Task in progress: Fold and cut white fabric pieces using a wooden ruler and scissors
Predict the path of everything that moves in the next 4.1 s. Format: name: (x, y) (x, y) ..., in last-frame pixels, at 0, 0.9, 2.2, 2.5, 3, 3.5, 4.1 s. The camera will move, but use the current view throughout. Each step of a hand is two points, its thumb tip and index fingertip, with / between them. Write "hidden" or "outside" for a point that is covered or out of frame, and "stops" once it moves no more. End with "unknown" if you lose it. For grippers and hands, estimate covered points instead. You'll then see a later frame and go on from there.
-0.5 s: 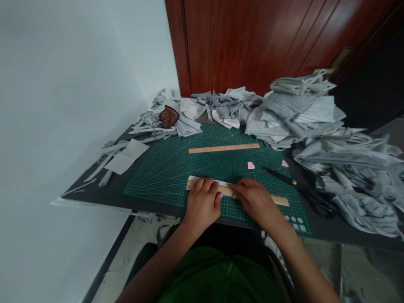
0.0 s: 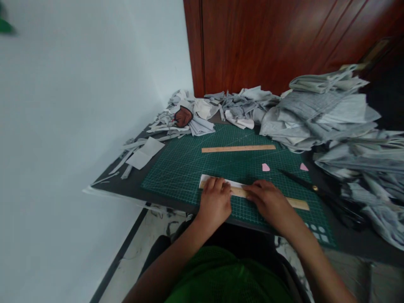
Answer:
left hand: (229, 192)/(231, 187) (232, 194)/(233, 189) (232, 194)/(231, 190) (232, 194)/(230, 192) (234, 197)/(230, 192) (226, 193)/(229, 192) (221, 188)/(231, 189)

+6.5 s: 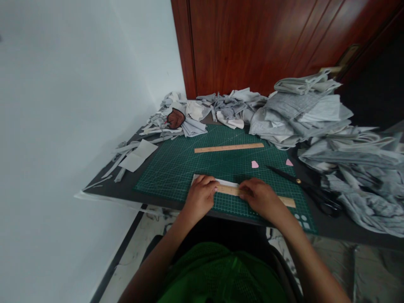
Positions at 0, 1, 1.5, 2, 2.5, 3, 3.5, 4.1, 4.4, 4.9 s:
left hand: (214, 187)/(222, 186) (213, 194)/(223, 188) (216, 197)/(226, 190) (214, 195)/(224, 189) (217, 194)/(223, 191) stops

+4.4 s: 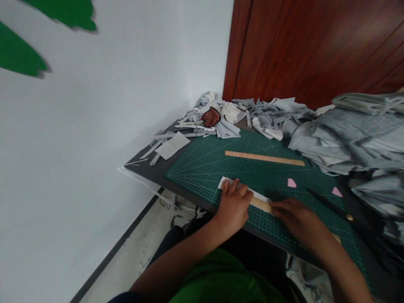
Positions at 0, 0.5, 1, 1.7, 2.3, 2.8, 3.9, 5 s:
right hand: (275, 210)/(268, 208) (275, 211)/(267, 208) (283, 209)/(271, 207) (312, 216)/(300, 213) (278, 216)/(267, 204) (295, 220)/(278, 212) (292, 220)/(277, 213) (205, 284)/(202, 265)

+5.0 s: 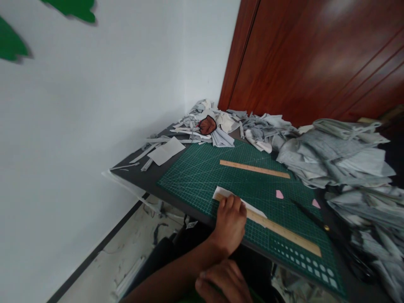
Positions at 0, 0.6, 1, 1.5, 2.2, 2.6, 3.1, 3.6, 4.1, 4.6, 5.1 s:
pink tailor's chalk: (279, 194) (268, 190) (259, 186) hidden hidden hidden hidden hidden (220, 183) (221, 187) (226, 186)
left hand: (240, 214)/(243, 206) (239, 216)/(243, 207) (242, 212)/(243, 207) (260, 226)/(245, 206) (264, 229)/(244, 204) stops
right hand: outside/(199, 284) (278, 192)/(270, 186) (255, 186)/(255, 189) (220, 195)/(216, 201) (220, 196)/(217, 203) (223, 193)/(217, 199) (222, 194)/(217, 199) (226, 188)/(219, 191) (222, 182)/(220, 187) (225, 188)/(220, 190) (224, 190)/(219, 193)

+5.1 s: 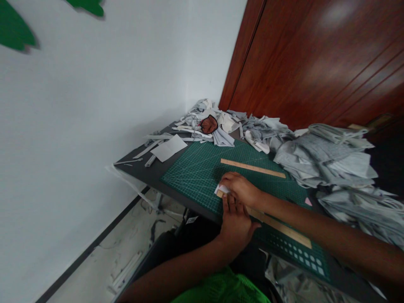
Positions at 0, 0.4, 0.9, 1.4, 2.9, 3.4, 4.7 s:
pink tailor's chalk: (228, 183) (232, 181) (237, 180) hidden hidden (274, 207) (270, 209)
left hand: (261, 225)/(243, 201) (262, 225)/(243, 202) (260, 221)/(241, 199) (247, 211)/(242, 201) (250, 210)/(250, 214) (252, 206)/(248, 210) (250, 206)/(259, 207)
right hand: (225, 187)/(220, 190) (227, 188)/(219, 190) (239, 179)/(236, 181) (253, 208)/(247, 205) (256, 210)/(249, 210) (274, 209)/(267, 200) (271, 218)/(266, 210)

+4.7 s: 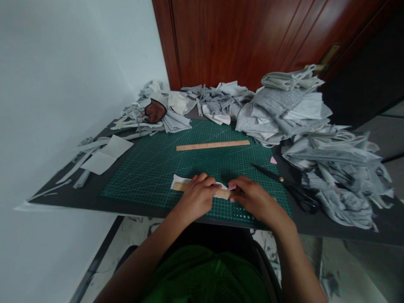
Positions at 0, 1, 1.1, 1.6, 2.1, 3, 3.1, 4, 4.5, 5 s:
left hand: (212, 192)/(223, 189) (218, 194)/(223, 190) stops
right hand: (235, 196)/(228, 190) (237, 198)/(230, 191) (237, 198)/(230, 191) (235, 190)/(228, 190) (234, 184)/(226, 187) (228, 188)/(224, 193) (228, 188)/(224, 194) (232, 180)/(229, 188) (228, 186)/(225, 192) (226, 189)/(223, 194)

